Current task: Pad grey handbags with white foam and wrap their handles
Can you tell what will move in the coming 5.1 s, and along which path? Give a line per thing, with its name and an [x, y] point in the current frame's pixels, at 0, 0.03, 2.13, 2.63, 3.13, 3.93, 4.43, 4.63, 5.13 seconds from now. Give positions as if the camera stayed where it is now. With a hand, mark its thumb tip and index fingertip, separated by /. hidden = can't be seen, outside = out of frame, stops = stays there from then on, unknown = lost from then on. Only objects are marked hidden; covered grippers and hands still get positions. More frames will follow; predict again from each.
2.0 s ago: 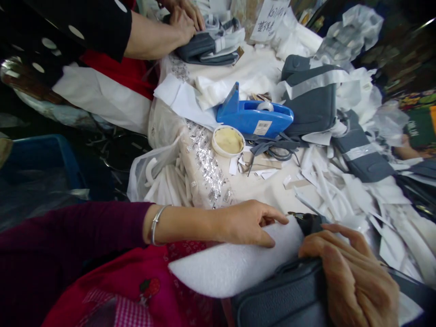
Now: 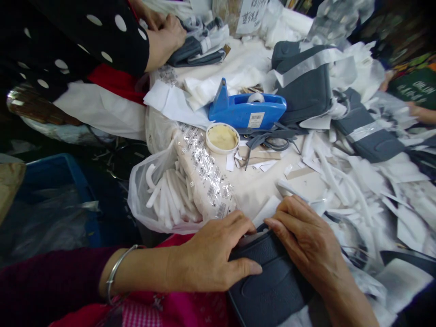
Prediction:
grey handbag with foam band: [276, 277] [278, 277] hidden outside [382, 116] [389, 114] [409, 93] [389, 99] [397, 94]
grey handbag with foam band: [367, 130] [367, 130] [367, 130] [367, 130] [367, 130] [373, 135] [389, 113] [370, 117] [371, 114]
left hand: [265, 276]/[257, 241] [270, 278]/[261, 232] unknown

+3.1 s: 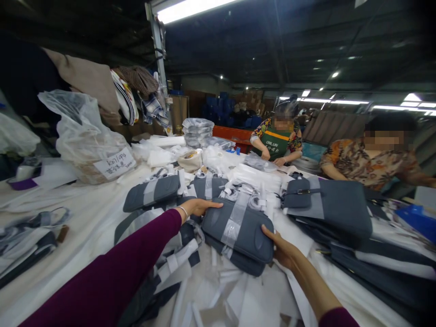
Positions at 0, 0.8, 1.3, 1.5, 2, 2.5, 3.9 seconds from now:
grey handbag with foam band: [237, 227] [238, 229] [243, 194] [240, 196] [241, 191] stops
grey handbag with foam band: [238, 260] [238, 260] [242, 217] [238, 216] [237, 212] stops
left hand: [222, 207]/[222, 212] [223, 209]/[224, 211] [229, 182]/[228, 186] unknown

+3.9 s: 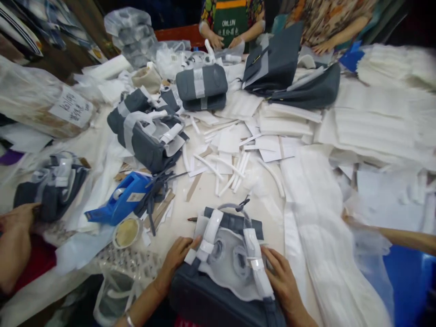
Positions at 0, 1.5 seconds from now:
grey handbag with buckle: [225, 277] outside
left hand: [193, 249]/[201, 236] [196, 316]/[192, 292]
right hand: [265, 273]/[255, 264] outside

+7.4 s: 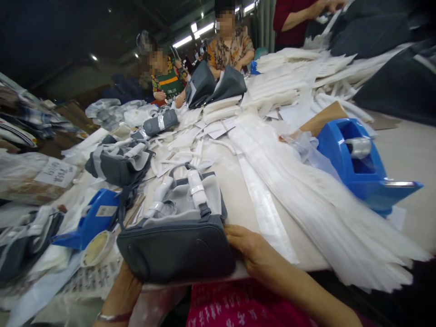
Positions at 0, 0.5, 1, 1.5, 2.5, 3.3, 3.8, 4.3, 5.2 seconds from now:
grey handbag with buckle: [177, 234] [174, 242] [175, 239] [179, 246] [185, 241] [175, 236] [163, 231] [179, 213] [179, 247]
thin white foam stick: hidden hidden hidden hidden hidden hidden hidden [138, 186] [270, 198]
right hand: [235, 250]/[209, 246] [215, 235]/[222, 198] [206, 234]/[218, 207] [197, 218]/[217, 200] [171, 236]/[160, 229] [176, 231]/[164, 236] [160, 197]/[158, 199] [139, 182]/[142, 177] [312, 208]/[307, 201]

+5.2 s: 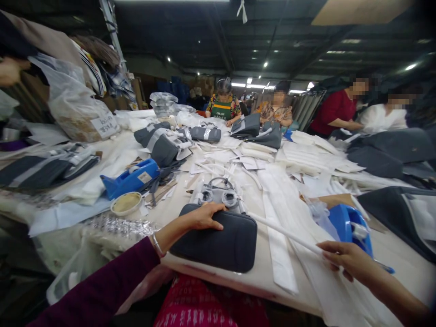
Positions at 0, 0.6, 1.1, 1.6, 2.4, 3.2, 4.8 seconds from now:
grey handbag with buckle: [217, 232] [218, 237] [209, 220] [222, 238] [213, 233] [214, 230] hidden
thin white foam stick: [286, 233] [247, 216] hidden hidden hidden hidden hidden
left hand: [222, 230]/[228, 217] [222, 233]/[228, 212] [225, 232]/[225, 216] [224, 234]/[223, 216] [221, 215]/[222, 212] [225, 180]/[221, 184] unknown
right hand: [320, 252]/[314, 249] [251, 226]/[247, 227] unknown

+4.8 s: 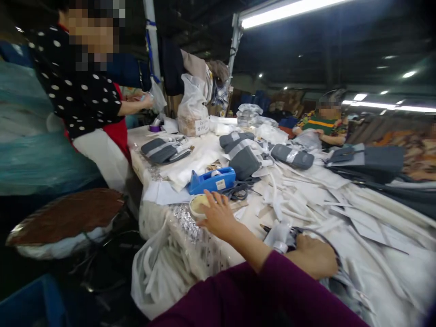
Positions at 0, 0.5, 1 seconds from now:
right hand: [194, 224]/[198, 209] [194, 205]/[196, 197] [428, 279]/[415, 269]

